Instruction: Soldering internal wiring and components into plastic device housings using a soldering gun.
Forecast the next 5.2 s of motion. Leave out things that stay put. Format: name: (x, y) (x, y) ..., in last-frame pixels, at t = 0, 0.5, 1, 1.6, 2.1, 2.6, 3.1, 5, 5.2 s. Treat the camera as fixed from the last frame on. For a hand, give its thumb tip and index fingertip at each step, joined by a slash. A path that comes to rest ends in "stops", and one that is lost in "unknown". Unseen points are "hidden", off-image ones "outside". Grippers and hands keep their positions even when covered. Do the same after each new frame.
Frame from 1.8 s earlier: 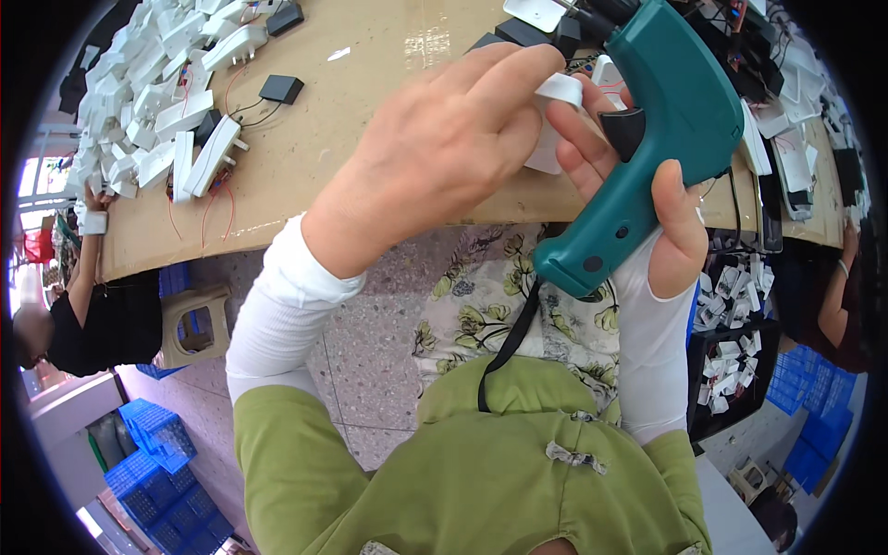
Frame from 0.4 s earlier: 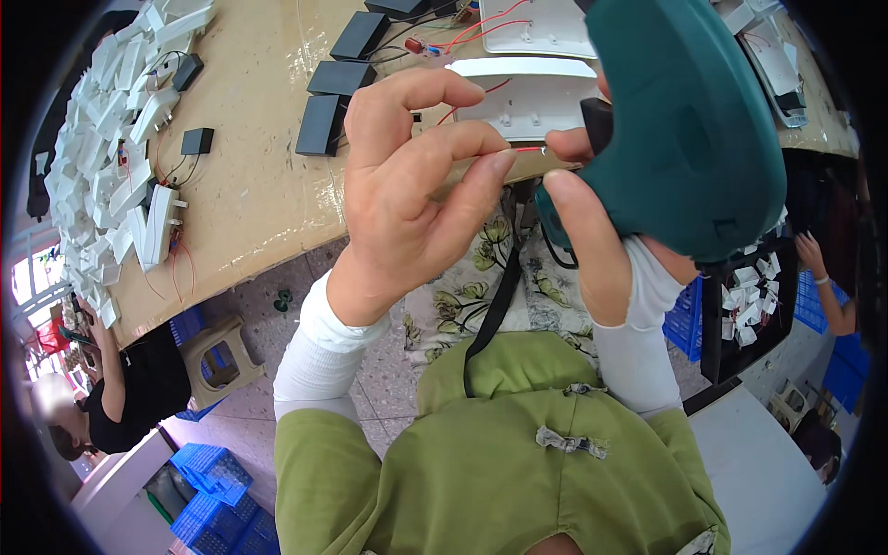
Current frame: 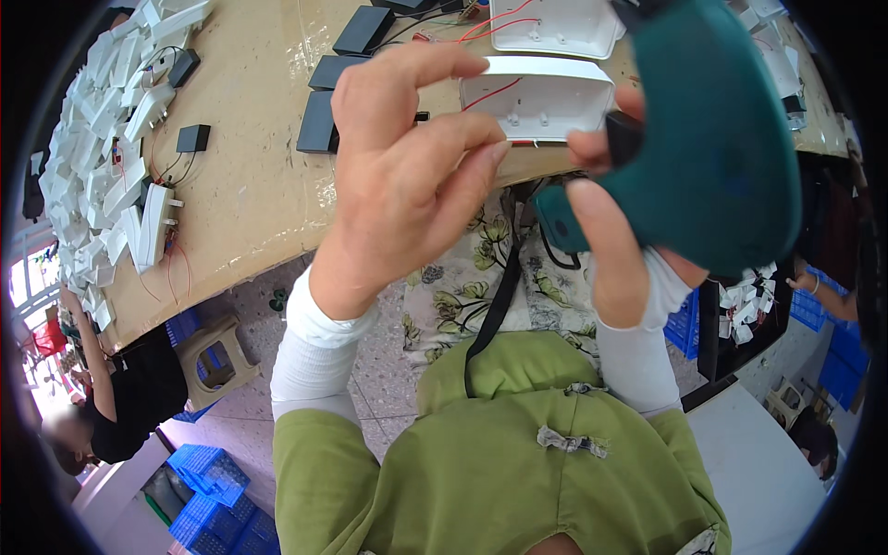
green soldering gun: (705, 146) (691, 149) (729, 273) (670, 273) (668, 260) stops
left hand: (484, 140)/(486, 127) (492, 118)/(489, 107) (481, 114)/(474, 109) (482, 102)/(476, 97) (486, 103)/(483, 98) (491, 104)/(487, 101) unknown
right hand: (580, 198)/(639, 101) (624, 171)/(668, 101) (658, 319)/(680, 235) (618, 333)/(638, 253) (619, 321)/(629, 252) (614, 321)/(628, 248) (615, 317)/(622, 255) (617, 323)/(635, 244) (614, 325)/(633, 244)

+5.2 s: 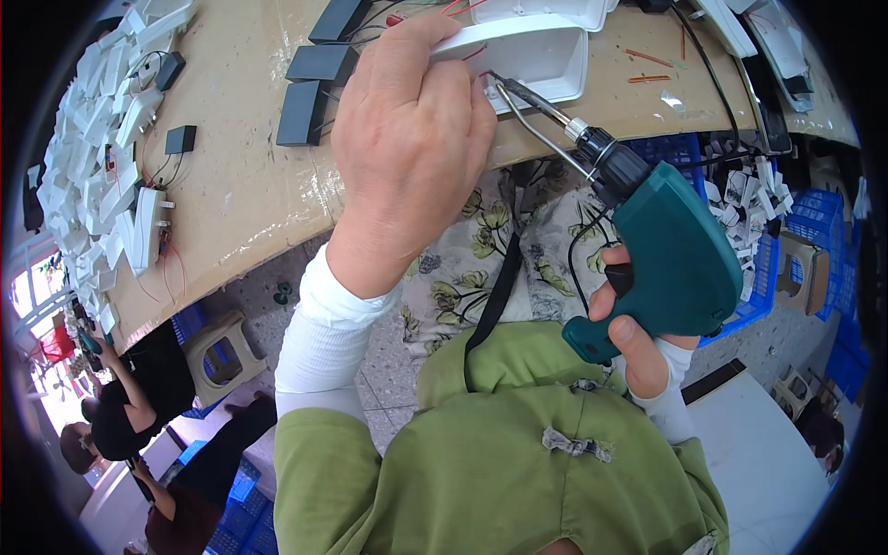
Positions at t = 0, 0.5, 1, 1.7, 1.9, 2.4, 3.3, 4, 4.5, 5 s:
green soldering gun: (672, 243) (677, 243) (682, 253) (718, 286) (721, 289) (732, 286) (754, 237) (744, 236) (699, 164) (276, 19)
white plastic housing with wired components: (515, 65) (514, 66) (512, 64) (515, 62) (511, 65) (574, 38) outside stops
white plastic housing with wired components: (150, 226) (150, 226) (150, 226) (150, 226) (150, 226) (150, 226) (121, 243) (232, 163) (264, 148) (286, 143)
left hand: (474, 83)/(469, 82) (476, 84)/(471, 82) (473, 81)/(468, 80) (468, 76)/(463, 70) (466, 93)/(457, 84) (496, 104)/(519, 17) (151, 191)/(120, 184) (216, 212)/(188, 193) (209, 178)/(211, 164) (234, 154)/(209, 161)
right hand: (616, 318)/(636, 230) (617, 317)/(640, 230) (626, 324)/(648, 235) (664, 345)/(672, 258) (661, 355)/(663, 269) (665, 344)/(693, 259) (706, 298)/(720, 203) (690, 313)/(684, 197) (635, 280)/(618, 118) (265, 37)/(267, 42)

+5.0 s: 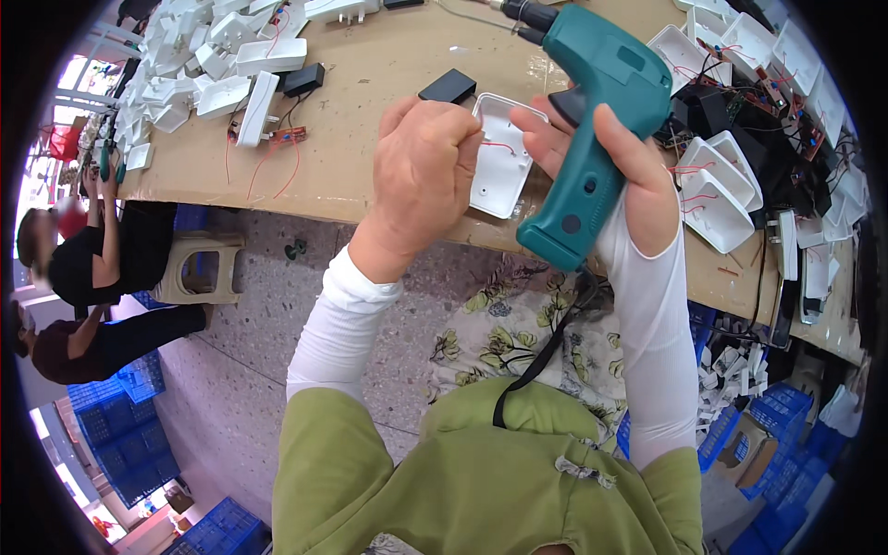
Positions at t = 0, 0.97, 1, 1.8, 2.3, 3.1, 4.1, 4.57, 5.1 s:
green soldering gun: (608, 94) (637, 202) (638, 202) (704, 269) (718, 288) (737, 303) (731, 298) (732, 285) (735, 369)
white plastic housing with wired components: (499, 155) (505, 155) (504, 156) (582, 221) (628, 226) (645, 227) (642, 223) (638, 212) (634, 208)
left hand: (478, 134)/(472, 124) (479, 184)/(474, 177) (476, 185)/(470, 178) (551, 214)/(559, 203) (632, 231)/(640, 222) (608, 246)/(633, 242) (610, 242)/(625, 245) (620, 217)/(627, 212) (622, 217)/(626, 208)
right hand: (610, 109)/(570, 87) (602, 240)/(610, 167) (602, 241)/(611, 169) (678, 319)/(677, 229) (697, 325)/(696, 250) (711, 337)/(718, 265) (706, 325)/(716, 260) (706, 306)/(722, 247) (692, 397)/(702, 333)

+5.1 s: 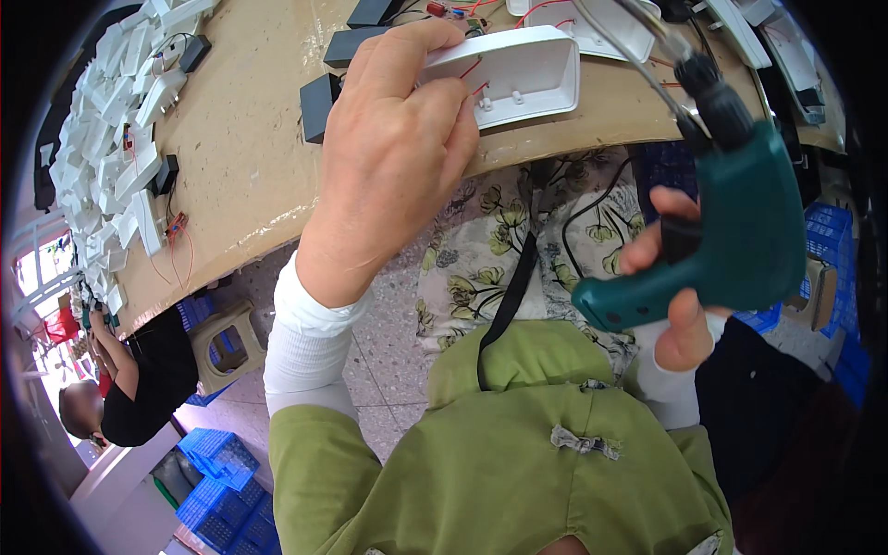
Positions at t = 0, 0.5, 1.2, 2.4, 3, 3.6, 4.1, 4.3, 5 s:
green soldering gun: (742, 222) (690, 268) (679, 251) stops
right hand: (683, 292)/(674, 186) (643, 335)/(652, 250) (634, 320)/(649, 232) (632, 313)/(642, 230) (632, 314)/(637, 232) (635, 320)/(643, 235) (632, 320)/(642, 236) (632, 323)/(643, 238) (626, 326)/(643, 244)

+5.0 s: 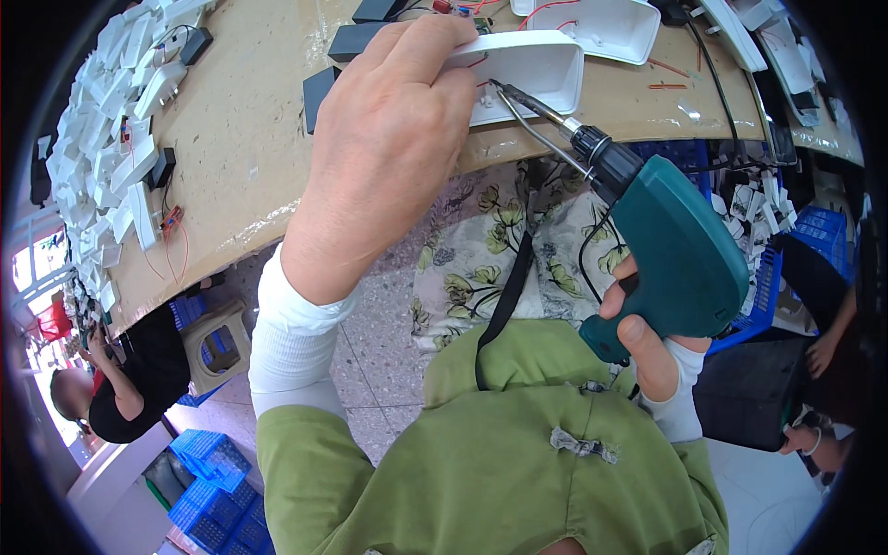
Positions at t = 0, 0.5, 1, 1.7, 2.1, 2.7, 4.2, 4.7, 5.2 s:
green soldering gun: (674, 243) (679, 246) (678, 243) (676, 243) (675, 244) (687, 252) (770, 272) (771, 273) (778, 255)
white plastic housing with wired components: (511, 78) (511, 77) (509, 77) (509, 76) (508, 76) (508, 74) (600, 46) (584, 42) (584, 42)
white plastic housing with wired components: (160, 87) (160, 87) (160, 87) (160, 87) (160, 87) (160, 87) (160, 87) (160, 87) (141, 67)
left hand: (463, 93)/(472, 80) (465, 93)/(473, 81) (464, 91)/(471, 82) (467, 88)/(469, 81) (466, 88)/(468, 81) (469, 87)/(467, 78) (559, 42)/(565, 27) (468, 59)/(475, 17) (157, 69)/(145, 55)
right hand: (626, 319)/(640, 240) (626, 322)/(650, 227) (626, 321)/(649, 226) (627, 320)/(644, 229) (626, 323)/(647, 231) (633, 331)/(662, 237) (724, 322)/(744, 240) (726, 325)/(738, 239) (737, 298)/(745, 213)

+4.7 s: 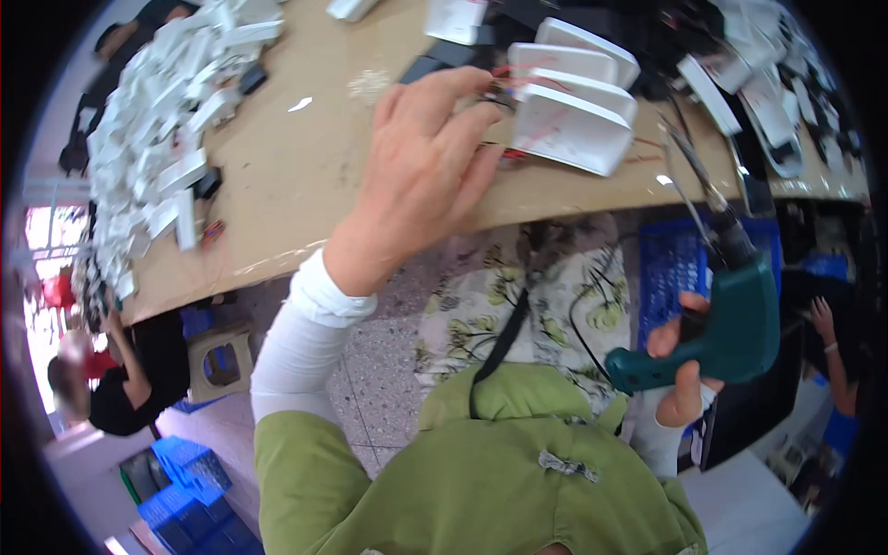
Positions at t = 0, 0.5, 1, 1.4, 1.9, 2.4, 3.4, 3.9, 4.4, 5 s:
green soldering gun: (733, 319) (739, 303) (731, 268) (721, 267) (713, 269) (757, 275) (768, 302) (776, 309) (776, 310) (787, 317)
white plastic housing with wired components: (586, 96) (586, 96) (586, 96) (586, 96) (586, 96) (586, 96) (574, 112) (563, 119) (554, 112) outside
white plastic housing with wired components: (572, 132) (572, 132) (572, 132) (572, 132) (572, 132) (572, 132) (561, 145) (543, 144) (529, 137) outside
white plastic housing with wired components: (214, 108) (207, 80) (246, 119) (258, 149) (263, 142) stops
pair of nested white wired housings: (574, 60) (574, 60) (574, 60) (574, 60) (574, 60) (574, 60) (591, 76) (586, 84) (570, 67) outside
left hand: (486, 143)/(493, 111) (222, 87)/(212, 69) (254, 108)/(238, 90) (236, 138)/(230, 126) (246, 196)/(249, 177) (392, 179)/(372, 115) (557, 125)/(594, 50) (535, 138)/(586, 51) (524, 135)/(557, 32) outside
right hand: (687, 365)/(705, 293) (697, 341)/(713, 269) (694, 312)/(706, 246) (675, 321)/(683, 240) (652, 324)/(659, 244) (716, 328)/(727, 248) (735, 337)/(744, 279) (749, 334)/(761, 284) (751, 333)/(769, 289) (760, 333)/(776, 290)

